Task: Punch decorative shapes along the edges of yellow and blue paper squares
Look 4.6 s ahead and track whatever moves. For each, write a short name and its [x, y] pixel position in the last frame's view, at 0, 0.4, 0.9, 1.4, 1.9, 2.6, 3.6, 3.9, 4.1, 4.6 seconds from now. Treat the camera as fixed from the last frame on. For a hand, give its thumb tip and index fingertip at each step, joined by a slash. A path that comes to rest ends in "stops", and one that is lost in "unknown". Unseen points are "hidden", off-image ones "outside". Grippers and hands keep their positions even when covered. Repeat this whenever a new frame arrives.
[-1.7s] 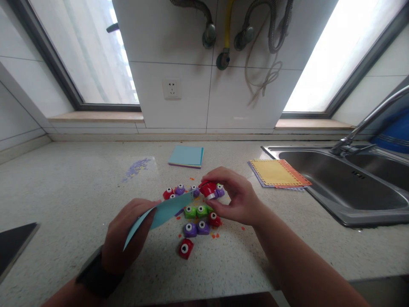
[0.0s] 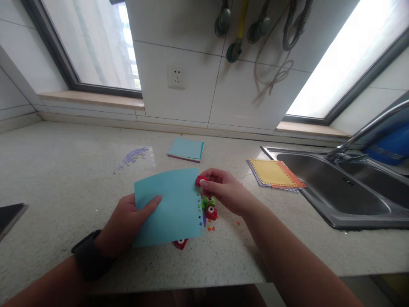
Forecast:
red craft punch: [201, 182] [198, 185] [199, 187] [198, 188] [198, 189] [198, 189] [198, 189] [198, 190] [198, 190] [200, 187]
right hand: [199, 183]/[200, 181] [197, 185]/[198, 188] [196, 185]/[198, 190] [194, 186]/[200, 194] [195, 187]/[200, 195] [195, 188]/[200, 195] [193, 188]/[202, 195] [193, 188]/[204, 195] [193, 189]/[204, 194] [196, 184]/[202, 190]

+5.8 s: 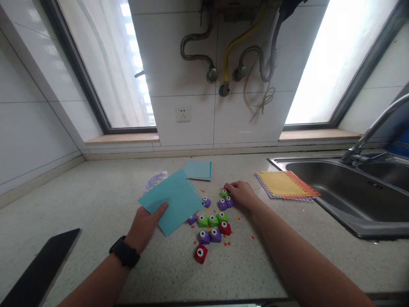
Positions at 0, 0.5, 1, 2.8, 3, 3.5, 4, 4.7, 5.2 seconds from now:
light blue paper square with punched edge: [172, 201] [168, 196] [176, 218] hidden [173, 204] [181, 216] [184, 219] [173, 205] [176, 205]
left hand: [167, 202]/[166, 196] [164, 200]/[164, 196] [169, 220]/[175, 206] unknown
right hand: [226, 184]/[226, 190] [233, 181]/[230, 181] [233, 181]/[230, 180] [225, 187]/[223, 186] [225, 187]/[223, 187] [224, 189]/[222, 190] [223, 191]/[223, 194] [221, 189]/[220, 191] [205, 203]/[207, 198]

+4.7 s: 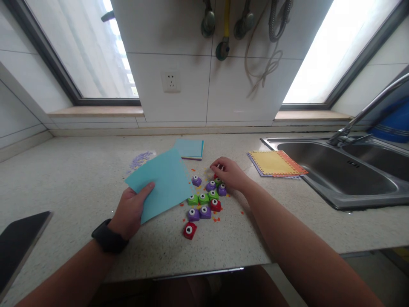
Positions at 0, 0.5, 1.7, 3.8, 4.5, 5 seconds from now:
light blue paper square with punched edge: [161, 184] [164, 184] [174, 205] [180, 206] [179, 202] hidden
purple craft punch: [196, 181] [197, 179] [213, 171] [208, 173] [203, 173] [203, 171]
left hand: [156, 184]/[157, 178] [157, 183]/[158, 178] [157, 210]/[166, 196] [162, 212]/[167, 201] [165, 197]/[166, 204] unknown
right hand: [213, 168]/[212, 170] [195, 181]/[199, 177] [214, 189]/[214, 163] [210, 187]/[204, 172] [203, 179]/[202, 170] [203, 171]/[201, 169]

